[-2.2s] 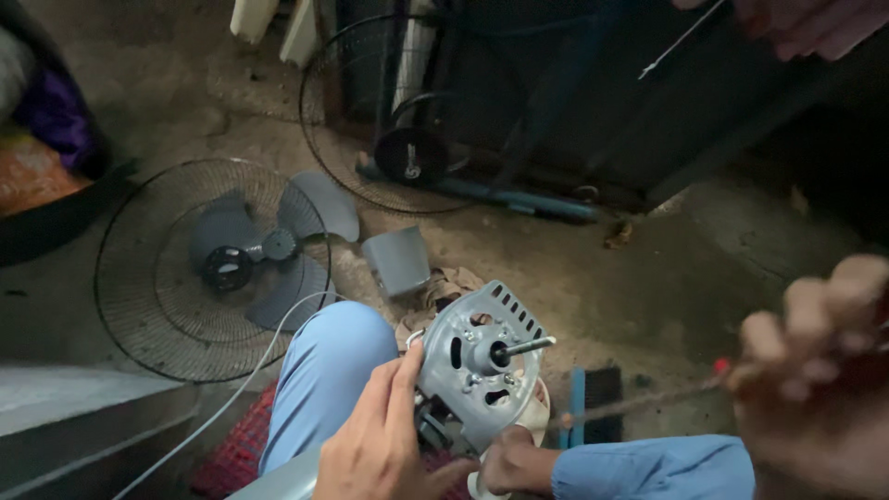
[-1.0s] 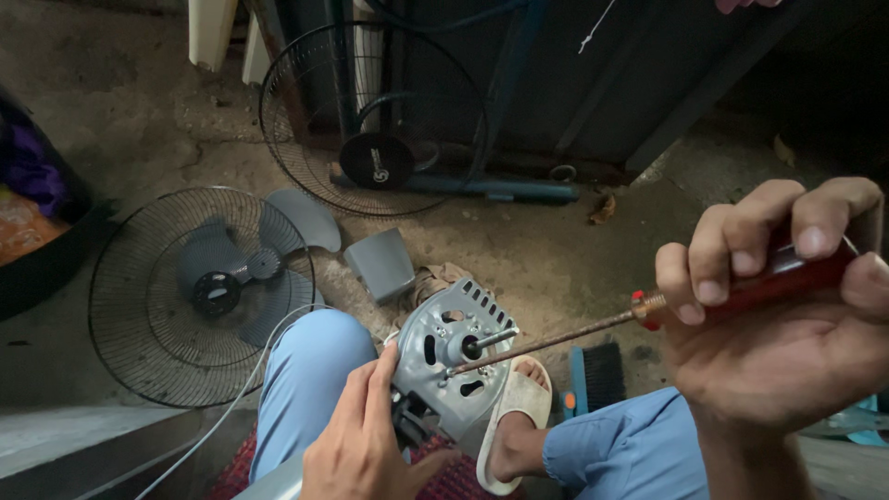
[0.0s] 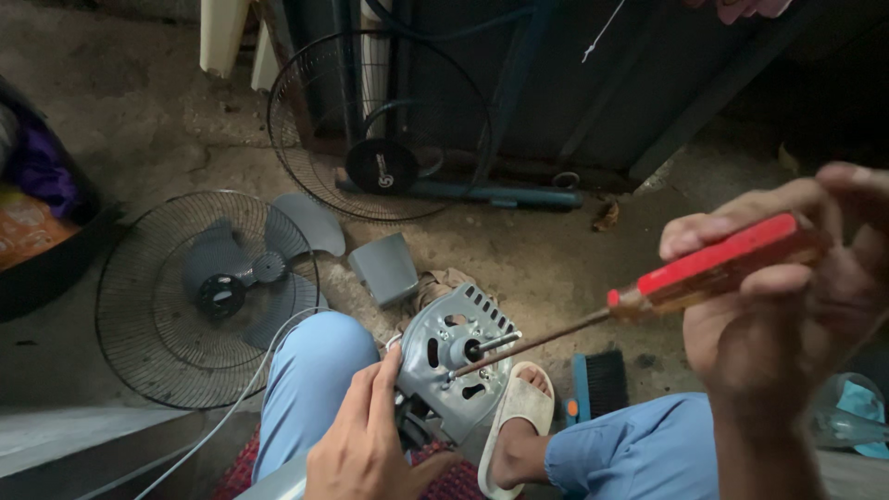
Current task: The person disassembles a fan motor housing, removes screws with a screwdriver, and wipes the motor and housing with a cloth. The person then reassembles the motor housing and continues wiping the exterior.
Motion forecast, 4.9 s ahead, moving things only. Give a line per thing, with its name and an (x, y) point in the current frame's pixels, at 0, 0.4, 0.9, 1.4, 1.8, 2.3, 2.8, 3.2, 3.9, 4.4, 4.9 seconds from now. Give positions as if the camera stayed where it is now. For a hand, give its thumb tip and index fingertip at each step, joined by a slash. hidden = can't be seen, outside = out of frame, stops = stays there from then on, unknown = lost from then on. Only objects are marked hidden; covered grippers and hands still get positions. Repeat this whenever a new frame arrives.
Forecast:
red-handled screwdriver: (625, 304) (626, 297) (632, 285) (647, 293) (645, 312) (645, 308) (624, 293) (626, 299) (635, 318) (623, 330) (615, 326)
left hand: (452, 466)/(392, 337) (448, 463)/(394, 336) (449, 451)/(394, 331) (455, 442)/(400, 326) (455, 449)/(399, 335) (449, 455)/(393, 335) stops
right hand: (798, 277)/(787, 194) (767, 251)/(755, 193) (760, 242)/(759, 177) (790, 259)/(772, 169) (804, 275)/(774, 186) (810, 268)/(776, 195) (756, 259)/(751, 170) (770, 258)/(754, 169) (786, 286)/(757, 190) (736, 294)/(724, 189) (716, 298)/(714, 215)

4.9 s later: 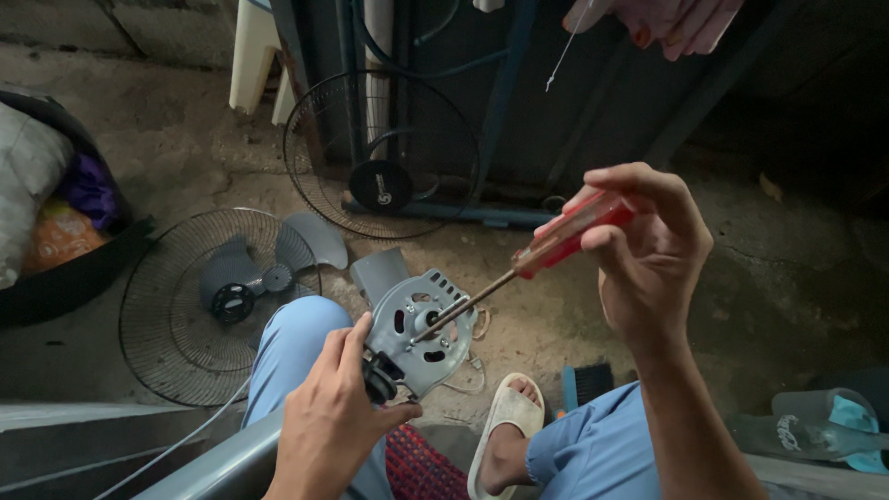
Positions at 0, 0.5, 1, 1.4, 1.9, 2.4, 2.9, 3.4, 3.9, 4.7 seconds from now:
gray fan body with exposed motor: (414, 340) (415, 341) (415, 341) (416, 342) (416, 339) (419, 344) (419, 331) (418, 328) (424, 333) (452, 323)
red-handled screwdriver: (525, 264) (519, 260) (521, 263) (526, 266) (537, 265) (537, 274) (674, 203) (495, 320) (488, 339) (476, 375)
left hand: (417, 416)/(365, 307) (416, 417)/(366, 307) (414, 416)/(368, 307) (416, 417)/(368, 307) (421, 412)/(369, 306) (414, 418)/(372, 309) (417, 405)/(365, 301) (418, 399)/(365, 296) (421, 411)/(372, 302) (372, 420)/(356, 359)
right hand: (592, 233)/(594, 174) (600, 229)/(589, 165) (601, 237)/(592, 181) (601, 242)/(595, 184) (591, 241)/(619, 196) (577, 238)/(626, 213) (750, 156)/(744, 158) (505, 293)/(503, 299) (459, 321)/(454, 329) (508, 304)/(476, 283)

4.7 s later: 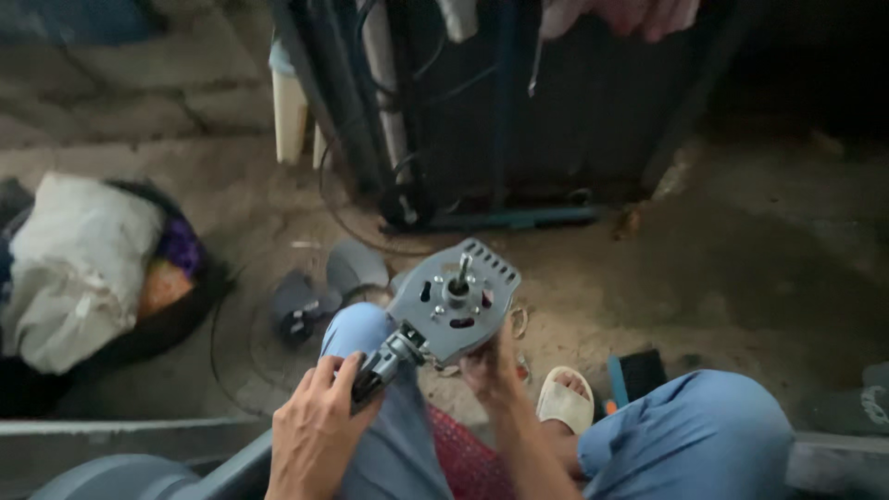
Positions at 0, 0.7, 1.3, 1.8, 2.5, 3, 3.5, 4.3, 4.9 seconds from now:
gray fan body with exposed motor: (444, 312) outside (561, 210) (562, 211) (565, 196) (546, 159) (528, 146) (529, 151) (530, 155)
left hand: (379, 397)/(361, 347) (653, 55)/outside (531, 264)/(514, 241) (525, 263)/(508, 242) (520, 260)/(519, 245) (521, 229)/(517, 222) (517, 224)/(515, 227) (515, 228)/(511, 239) (513, 225)/(512, 226)
right hand: (497, 292)/(469, 277) (767, 155)/(718, 127) (656, 101)/(648, 96) (614, 169)/(586, 150) (683, 95)/(617, 118) (608, 146)/(613, 119) (576, 134)/(591, 98) (571, 138)/(595, 94) (575, 142)/(595, 98)

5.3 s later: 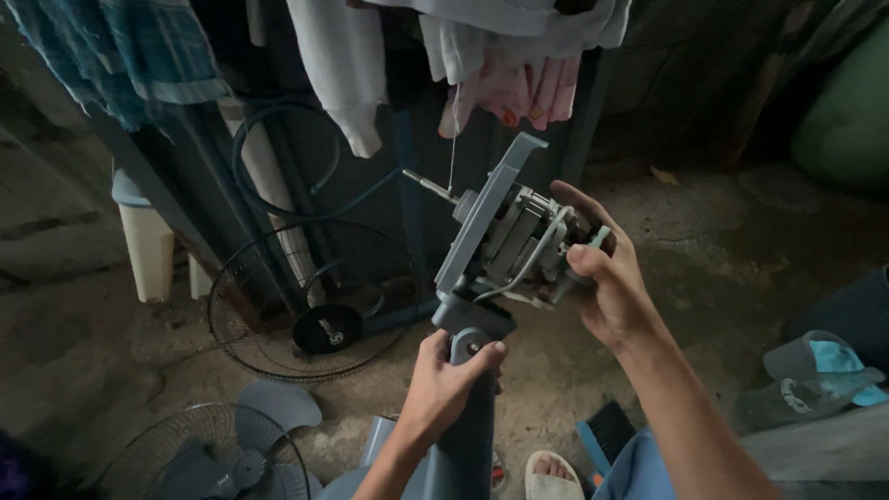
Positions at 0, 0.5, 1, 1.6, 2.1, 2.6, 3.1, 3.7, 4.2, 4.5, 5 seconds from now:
gray fan body with exposed motor: (500, 261) (469, 254) (351, 300) (194, 391) (238, 346) (301, 319) (354, 276) (378, 225) (397, 216) (442, 220) (462, 221)
beige cloth rag: (478, 444) (478, 444) (478, 444) (478, 444) (478, 444) (409, 384) (397, 404) (470, 341) (494, 340) (533, 232) (485, 272)
left hand: (501, 344)/(494, 350) (476, 334)/(465, 322) (378, 349)/(364, 339) (234, 385)/(202, 378) (275, 367)/(245, 367) (333, 371)/(313, 361) (364, 342)/(350, 327) (389, 287)/(385, 289) (409, 279)/(398, 298) (456, 298)/(433, 295) (473, 302)/(452, 295)
right hand: (568, 252)/(557, 189) (620, 233)/(562, 191) (487, 389)/(489, 375) (459, 448)/(460, 447) (454, 413)/(464, 424) (449, 414)/(466, 413) (462, 378)/(460, 372) (524, 285)/(508, 288) (558, 246)/(537, 248) (508, 259)/(504, 225) (470, 297)/(484, 249)

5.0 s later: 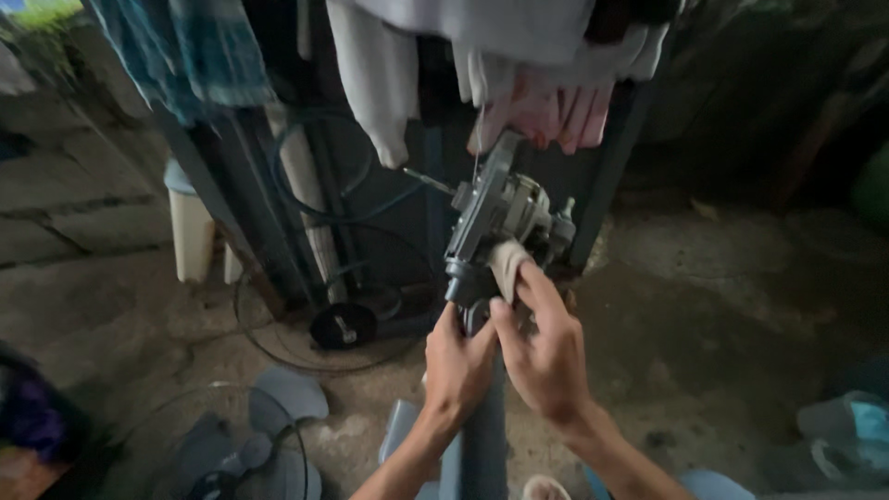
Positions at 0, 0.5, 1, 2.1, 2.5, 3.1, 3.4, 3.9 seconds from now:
gray fan body with exposed motor: (497, 229) (481, 265) (463, 254) (462, 264) stops
beige cloth rag: (511, 264) (506, 288) (483, 289) (475, 295) (482, 301) (470, 307) (485, 304) (498, 297)
left hand: (498, 306)/(480, 299) (492, 345)/(467, 319) (472, 340)/(453, 319) (471, 349)/(463, 336) (477, 358)/(457, 338) (474, 362)/(455, 342) stops
right hand: (496, 298)/(515, 255) (461, 338)/(467, 296) (440, 328)/(437, 299) (466, 314)/(457, 296) (451, 327)/(450, 307) (453, 329)/(454, 318) (459, 329)/(462, 323) (463, 320)/(470, 312)

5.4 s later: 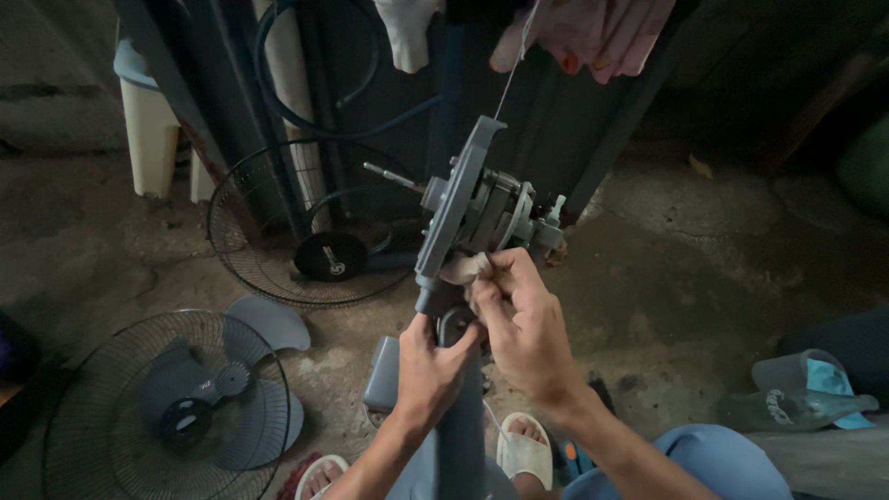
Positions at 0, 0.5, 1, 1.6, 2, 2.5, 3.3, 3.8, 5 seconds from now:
gray fan body with exposed motor: (472, 229) (472, 222) (476, 227) (424, 225) (424, 198) (410, 215) (432, 221) (436, 226) (455, 233)
beige cloth rag: (469, 271) (471, 267) (464, 274) (511, 281) (528, 293) (483, 258) (519, 303) (489, 260) (488, 282)
left hand: (476, 322)/(466, 309) (475, 318)/(467, 306) (477, 319)/(463, 306) (443, 304)/(442, 314) (403, 271)/(450, 303) (391, 280)/(437, 317) (411, 297)/(457, 353) (419, 303)/(470, 352) (433, 302)/(480, 353)
right hand: (475, 282)/(473, 275) (482, 282)/(481, 271) (466, 287)/(472, 279) (581, 258)/(564, 254) (547, 260)/(533, 253) (511, 265)/(501, 244) (552, 250)/(537, 259) (490, 291)/(480, 251) (487, 311)/(468, 251)

